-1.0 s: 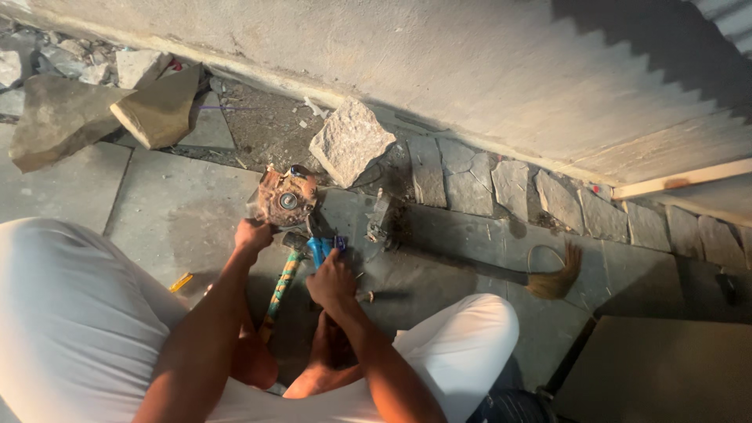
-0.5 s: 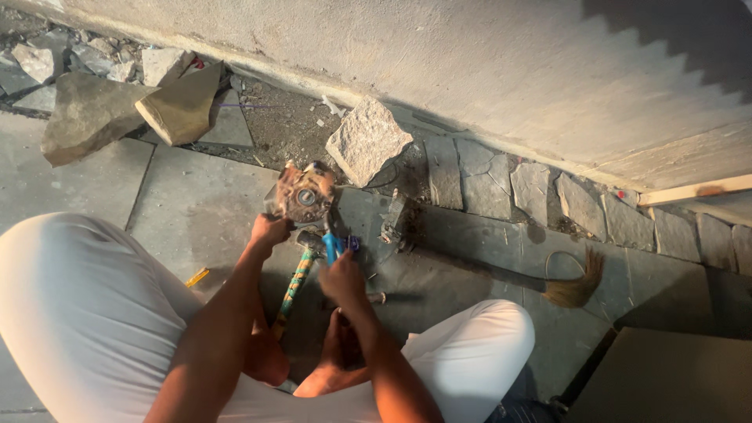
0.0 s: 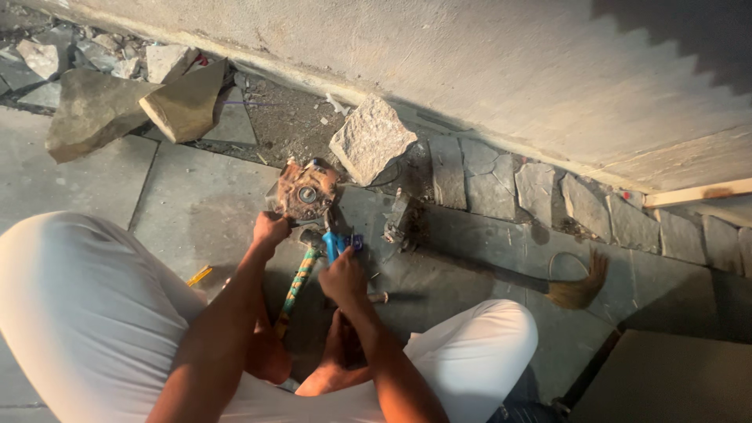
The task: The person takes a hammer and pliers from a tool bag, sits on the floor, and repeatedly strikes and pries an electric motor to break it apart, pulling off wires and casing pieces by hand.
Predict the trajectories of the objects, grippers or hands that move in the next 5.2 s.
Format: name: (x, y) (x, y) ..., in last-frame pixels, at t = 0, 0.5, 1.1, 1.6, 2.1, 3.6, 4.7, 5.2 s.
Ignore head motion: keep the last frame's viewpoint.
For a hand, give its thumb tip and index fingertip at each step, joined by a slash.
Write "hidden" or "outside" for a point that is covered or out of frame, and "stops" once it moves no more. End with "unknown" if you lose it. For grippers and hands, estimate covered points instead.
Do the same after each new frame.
left hand: (296, 207)/(290, 219) (291, 204)/(281, 210) (291, 204)/(279, 203) (291, 206)/(280, 206) (291, 205)/(280, 207) (316, 196)/(284, 189) (315, 195)/(286, 187) (311, 195)/(279, 184)
right hand: (325, 261)/(328, 258) (324, 261)/(330, 259) (314, 263)/(321, 264) (315, 264)/(303, 255) (341, 251)/(334, 237) (332, 265)/(331, 249) (323, 259)/(315, 249) (330, 256)/(315, 244)

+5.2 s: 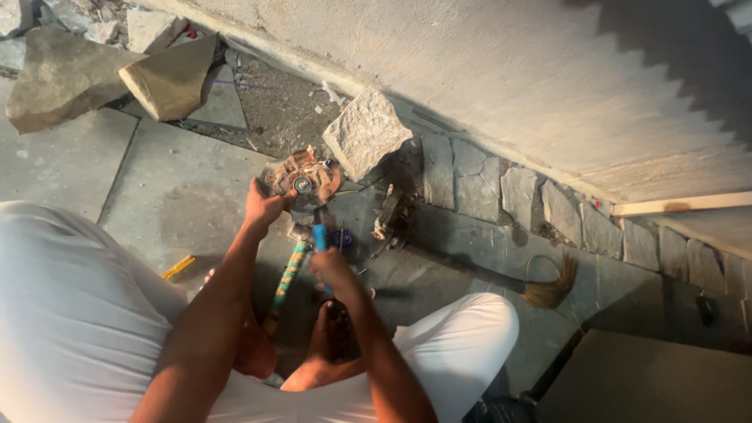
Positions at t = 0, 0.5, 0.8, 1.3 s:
blue-handled pliers: (320, 241) (337, 263) (326, 259) (326, 254)
left hand: (303, 186)/(269, 173) (306, 188)/(268, 163) (303, 188)/(278, 167) (273, 166)/(236, 171)
right hand: (320, 251)/(305, 237) (338, 272)/(332, 269) (321, 274)/(316, 270) (316, 262)/(315, 260)

